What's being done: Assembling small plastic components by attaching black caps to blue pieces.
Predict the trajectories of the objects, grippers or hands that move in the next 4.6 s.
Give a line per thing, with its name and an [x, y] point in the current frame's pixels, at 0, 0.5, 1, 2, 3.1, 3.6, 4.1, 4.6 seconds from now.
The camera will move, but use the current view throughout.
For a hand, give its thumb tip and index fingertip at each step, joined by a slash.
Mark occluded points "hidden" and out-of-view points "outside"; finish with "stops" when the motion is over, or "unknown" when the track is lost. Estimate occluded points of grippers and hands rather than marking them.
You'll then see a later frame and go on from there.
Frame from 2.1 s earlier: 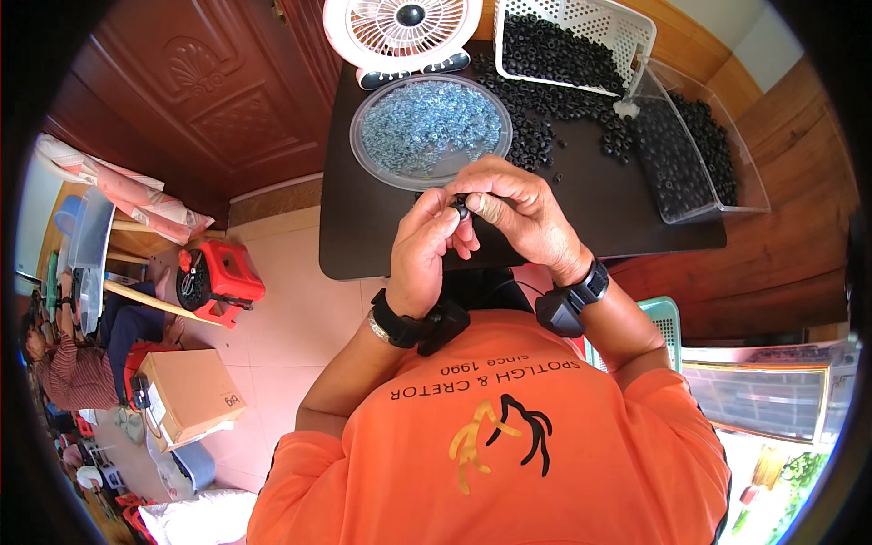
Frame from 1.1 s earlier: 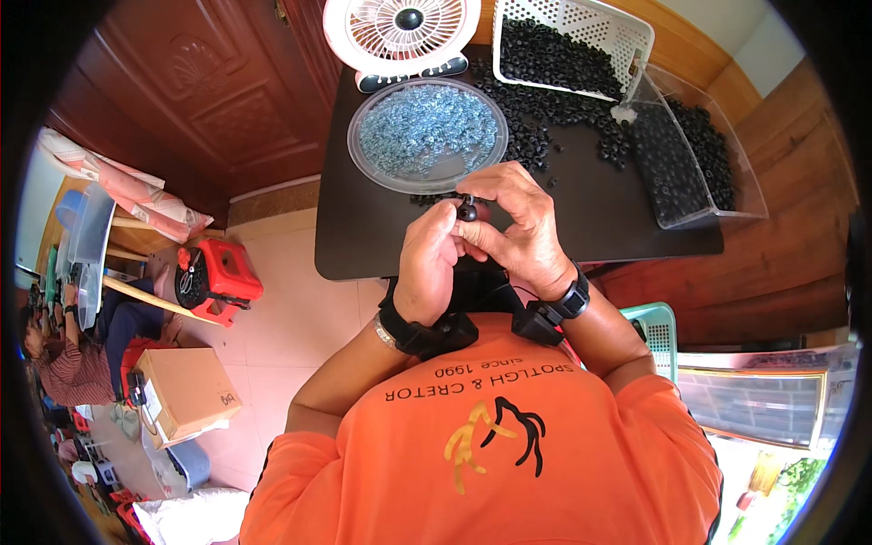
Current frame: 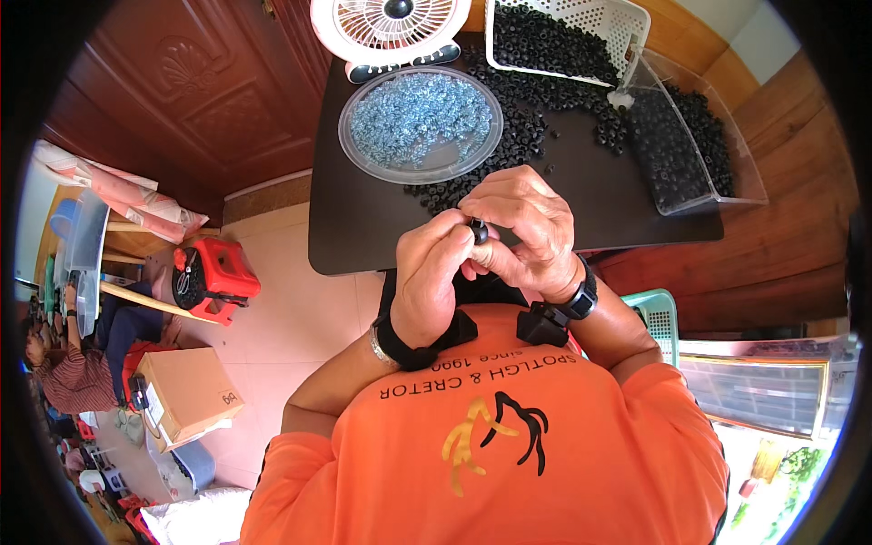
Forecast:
black plastic cap: [477, 232] [467, 215] [481, 211] [482, 222] [459, 221] [475, 222] [476, 221] hidden
left hand: [463, 229]/[488, 243] [449, 204]/[483, 205] [463, 206]/[492, 218] [466, 217]/[491, 231] [444, 212]/[473, 210] [460, 218]/[482, 230] [459, 214]/[484, 225] [390, 200]/[415, 195]
right hand: [458, 253]/[472, 209] [460, 227]/[459, 196] [468, 229]/[478, 194] [473, 233]/[486, 206] [461, 231]/[462, 201] [477, 229]/[486, 206] [473, 230]/[481, 209] [683, 90]/[688, 80]

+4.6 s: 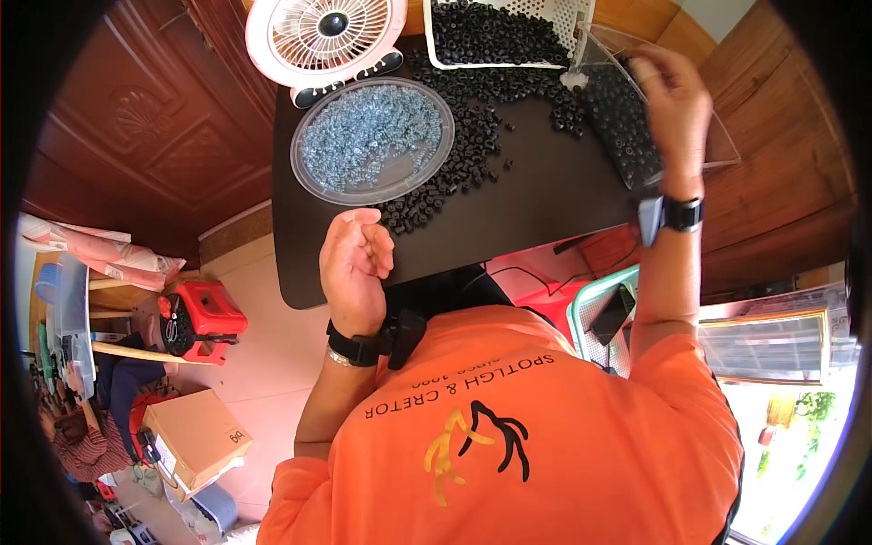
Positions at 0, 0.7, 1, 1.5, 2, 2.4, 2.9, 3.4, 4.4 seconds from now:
black plastic cap: hidden hidden hidden [446, 198] [423, 236] [383, 233] [379, 238] [408, 234] [397, 234]
left hand: [349, 225]/[374, 215] [362, 226]/[387, 222] [367, 225]/[389, 221] [421, 209]/[440, 198] [413, 232]/[432, 230] [373, 233]/[389, 240] [370, 239]/[386, 242] [403, 238]/[417, 234] [388, 234]/[406, 233]
right hand: [639, 61]/[643, 50] [512, 106]/[508, 97] [491, 108]/[492, 98] [456, 213]/[442, 179] [429, 245]/[428, 223] [419, 145]/[415, 137] [403, 137]/[392, 133] [414, 187]/[411, 193] [462, 194]/[463, 183]

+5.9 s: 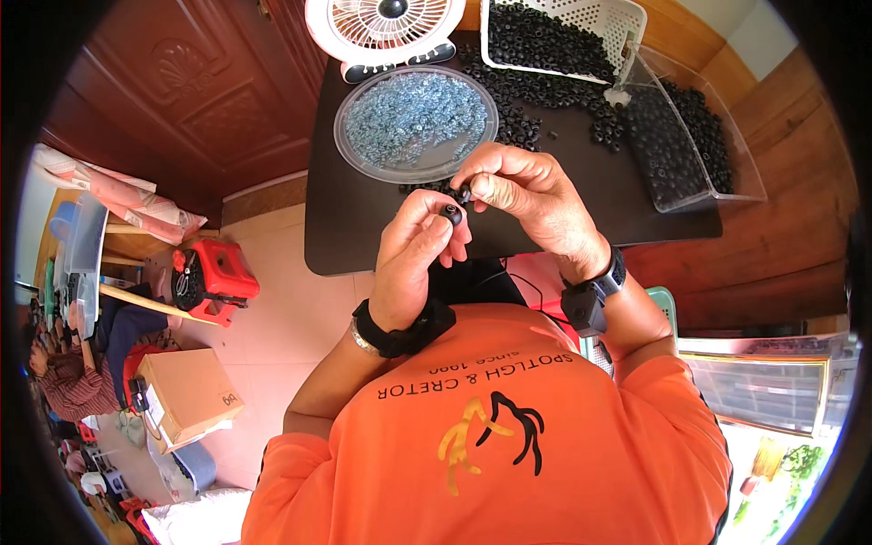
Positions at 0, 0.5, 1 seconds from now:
right hand: [479, 183]/[458, 186] [464, 193]/[456, 200] [459, 218]/[464, 197]

